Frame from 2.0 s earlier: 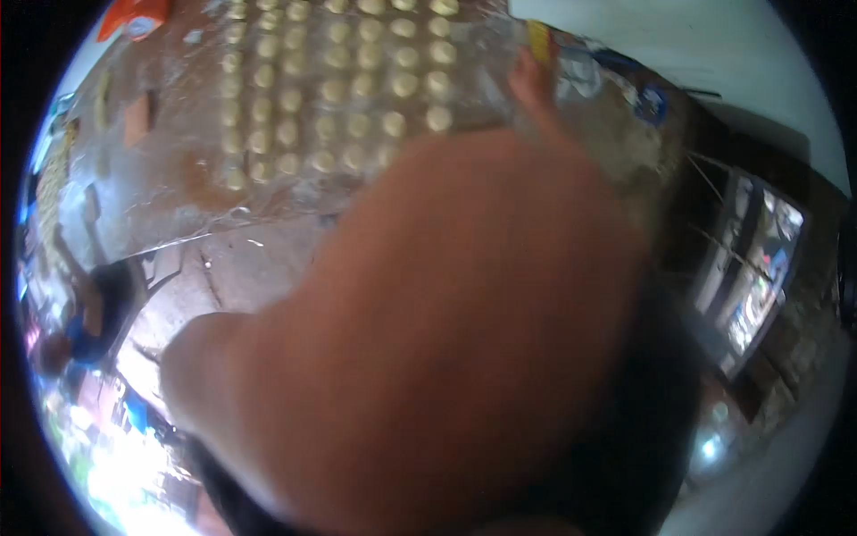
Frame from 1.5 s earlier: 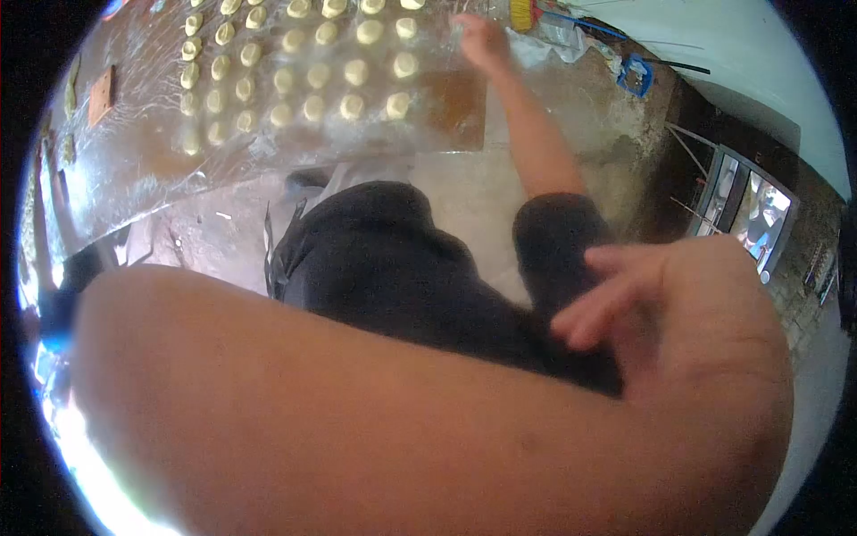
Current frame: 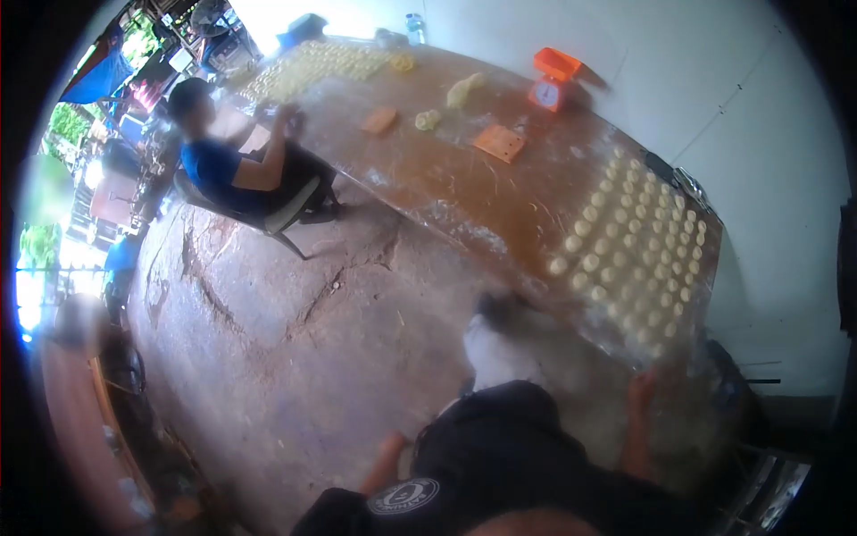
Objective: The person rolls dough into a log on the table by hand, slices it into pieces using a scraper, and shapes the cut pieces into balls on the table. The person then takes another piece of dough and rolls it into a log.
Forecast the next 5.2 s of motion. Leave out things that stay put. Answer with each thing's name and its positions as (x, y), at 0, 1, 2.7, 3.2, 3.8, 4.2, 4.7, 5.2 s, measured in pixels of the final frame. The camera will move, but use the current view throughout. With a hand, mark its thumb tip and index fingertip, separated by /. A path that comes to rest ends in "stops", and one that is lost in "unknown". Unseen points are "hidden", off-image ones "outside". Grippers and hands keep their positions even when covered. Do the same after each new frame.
large elongated piece of dough: (462, 90) (465, 88) (436, 177) (435, 178) (439, 178) (439, 176) (447, 185) (454, 190)
left hand: (411, 440)/(400, 440) (461, 97)/(444, 92) (386, 170)/(400, 143) (401, 187)/(403, 168) (411, 181)/(425, 165) (421, 184)/(438, 167) (440, 199)/(456, 181) (448, 208)/(461, 188)
right hand: (640, 372)/(650, 357) (480, 78)/(487, 81) (482, 232)/(498, 239) (437, 208)/(451, 201) (424, 183)/(432, 168) (431, 191)/(444, 169) (453, 207)/(465, 190) (479, 224)/(492, 208)

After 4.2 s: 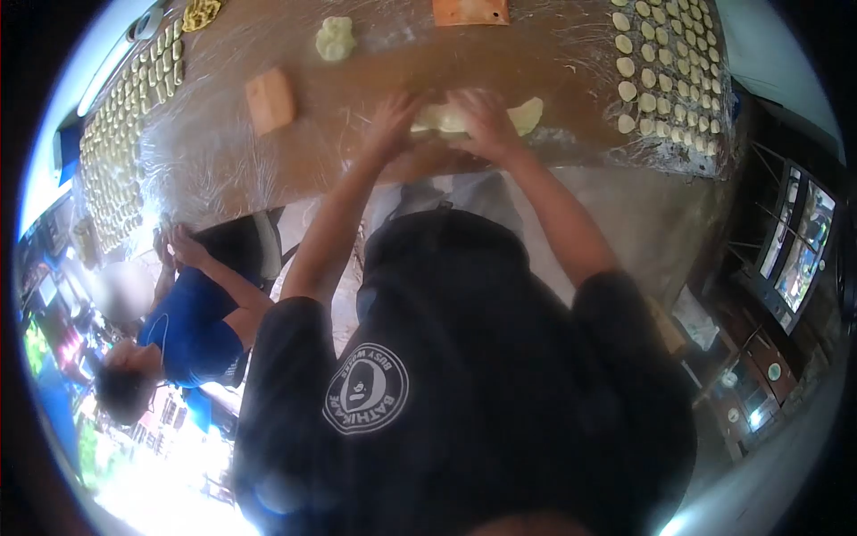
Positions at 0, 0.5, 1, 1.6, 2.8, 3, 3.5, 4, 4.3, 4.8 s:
large elongated piece of dough: (462, 119) (476, 119) (488, 117) (482, 118) (481, 118) (480, 117) (462, 122) (468, 120) stops
left hand: (430, 132)/(432, 96) (468, 132)/(468, 95) (483, 133)/(479, 99) (505, 132)/(499, 102) (499, 134)/(496, 97) (485, 139)/(482, 98) (401, 132)/(400, 102) (411, 115)/(400, 122) (397, 129)/(380, 125) (415, 137)/(411, 104)
right hand: (455, 135)/(451, 99) (495, 134)/(494, 103) (536, 132)/(537, 104) (552, 117)/(554, 97) (528, 123)/(535, 88) (532, 128)/(534, 95) (444, 130)/(427, 96) (430, 127)/(414, 95) stops

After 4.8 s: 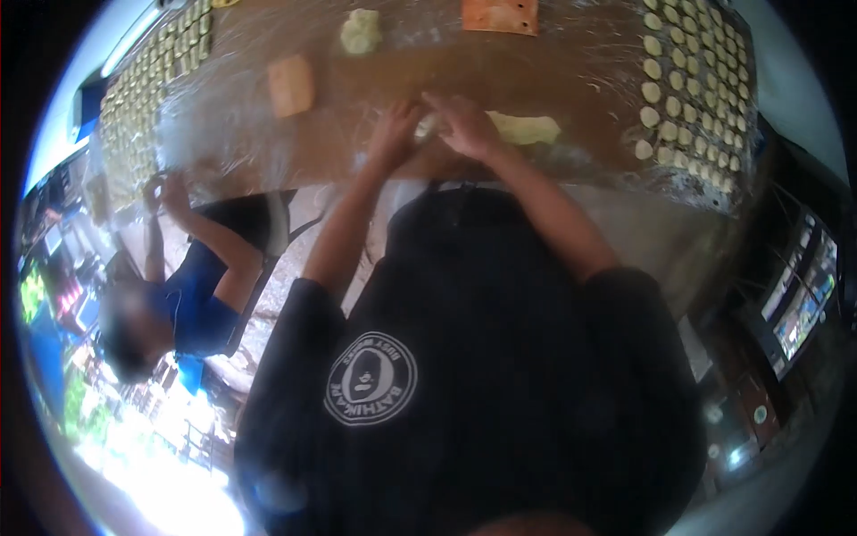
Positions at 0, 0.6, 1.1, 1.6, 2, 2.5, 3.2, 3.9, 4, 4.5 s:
left hand: (430, 138)/(430, 105) (472, 144)/(476, 103) (505, 146)/(509, 109) (521, 149)/(530, 114) (527, 146)/(533, 116) (526, 146)/(532, 116) (527, 146)/(533, 117) (511, 148)/(525, 111) (510, 147)/(523, 112) (469, 141)/(474, 105)
right hand: (443, 136)/(429, 97) (501, 140)/(491, 93) (536, 144)/(524, 98) (553, 147)/(551, 101) (565, 141)/(570, 117) (556, 145)/(562, 142) (569, 155)/(573, 154) (589, 189)/(591, 172) (570, 154)/(574, 134) (538, 145)/(537, 112)

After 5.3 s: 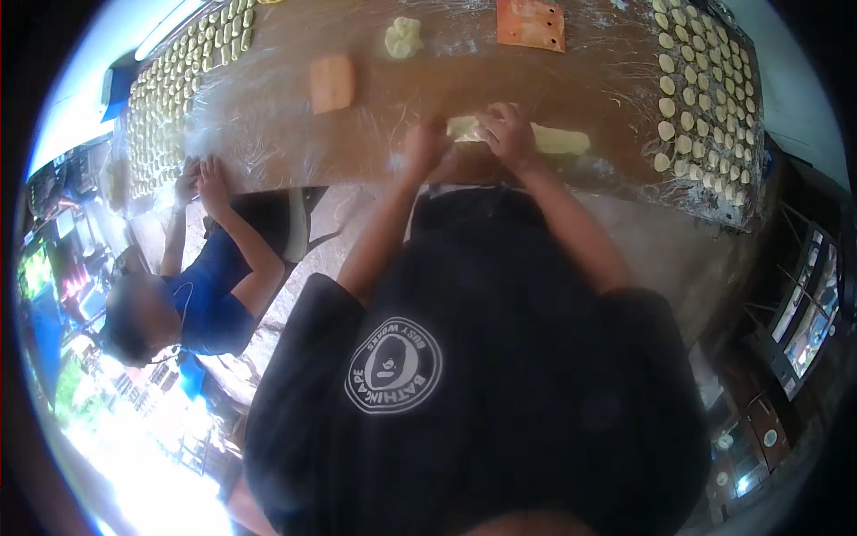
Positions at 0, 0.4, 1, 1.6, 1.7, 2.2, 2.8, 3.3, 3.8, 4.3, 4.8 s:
left hand: (451, 137)/(445, 120) (448, 133)/(446, 114) (490, 143)/(492, 112) (533, 152)/(536, 122) (536, 153)/(540, 123) (554, 155)/(562, 128) (569, 154)/(571, 131) (524, 153)/(534, 116) (461, 140)/(460, 114) (469, 140)/(470, 114) (505, 148)/(504, 117)
right hand: (483, 133)/(479, 117) (489, 148)/(485, 123) (509, 150)/(506, 114) (558, 155)/(558, 125) (568, 155)/(566, 129) (589, 156)/(586, 132) (583, 159)/(591, 132) (589, 156)/(592, 139) (515, 149)/(514, 109) (489, 147)/(490, 114) (543, 156)/(541, 120)

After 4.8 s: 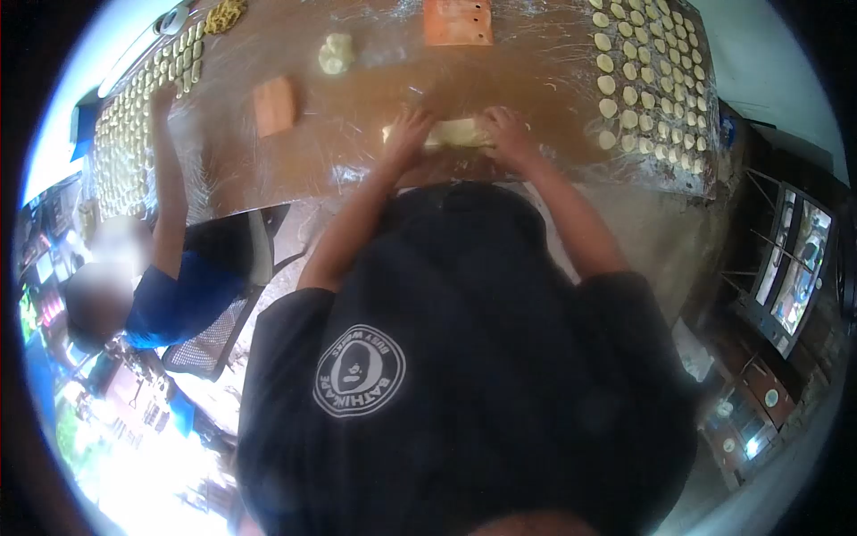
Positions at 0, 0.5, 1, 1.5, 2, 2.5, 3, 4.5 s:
left hand: (441, 147)/(437, 116) (482, 145)/(480, 115) (498, 151)/(499, 119) (461, 146)/(466, 115) (473, 139)/(481, 114) (491, 141)/(495, 115) (511, 145)/(520, 119) (381, 148)/(382, 125)
right hand: (479, 149)/(473, 114) (525, 146)/(521, 113) (520, 145)/(517, 116) (520, 144)/(518, 118) (507, 145)/(508, 118) (525, 147)/(523, 124) (546, 142)/(545, 124) (412, 145)/(406, 121)

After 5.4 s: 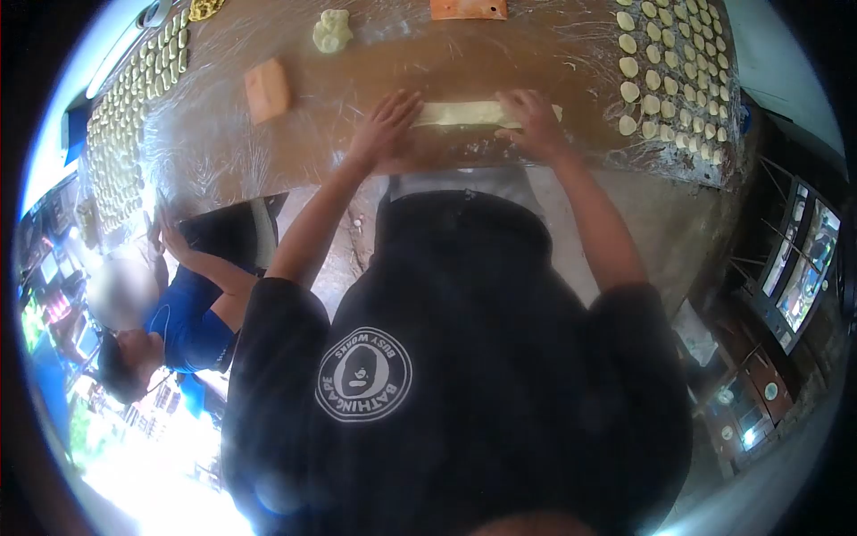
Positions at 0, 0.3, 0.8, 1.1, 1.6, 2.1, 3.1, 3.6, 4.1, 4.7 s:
large elongated piece of dough: (471, 113) (463, 113) (463, 115) (467, 113) (476, 115) (479, 116) (490, 115) (493, 113) (485, 114) (480, 113)
left hand: (417, 135)/(421, 99) (397, 126)/(390, 91) (381, 135)/(375, 110) (390, 131)/(386, 107) (486, 128)/(490, 98) (510, 125)/(515, 101) (536, 127)/(542, 101) (554, 131)/(545, 90) (527, 141)/(526, 97) (498, 131)/(503, 97)
right hand: (503, 127)/(500, 96) (489, 127)/(489, 94) (403, 131)/(398, 103) (410, 131)/(404, 102) (502, 126)/(499, 103) (539, 127)/(537, 104) (576, 129)/(575, 108) (558, 134)/(570, 101) (539, 134)/(545, 96) (508, 131)/(507, 92)

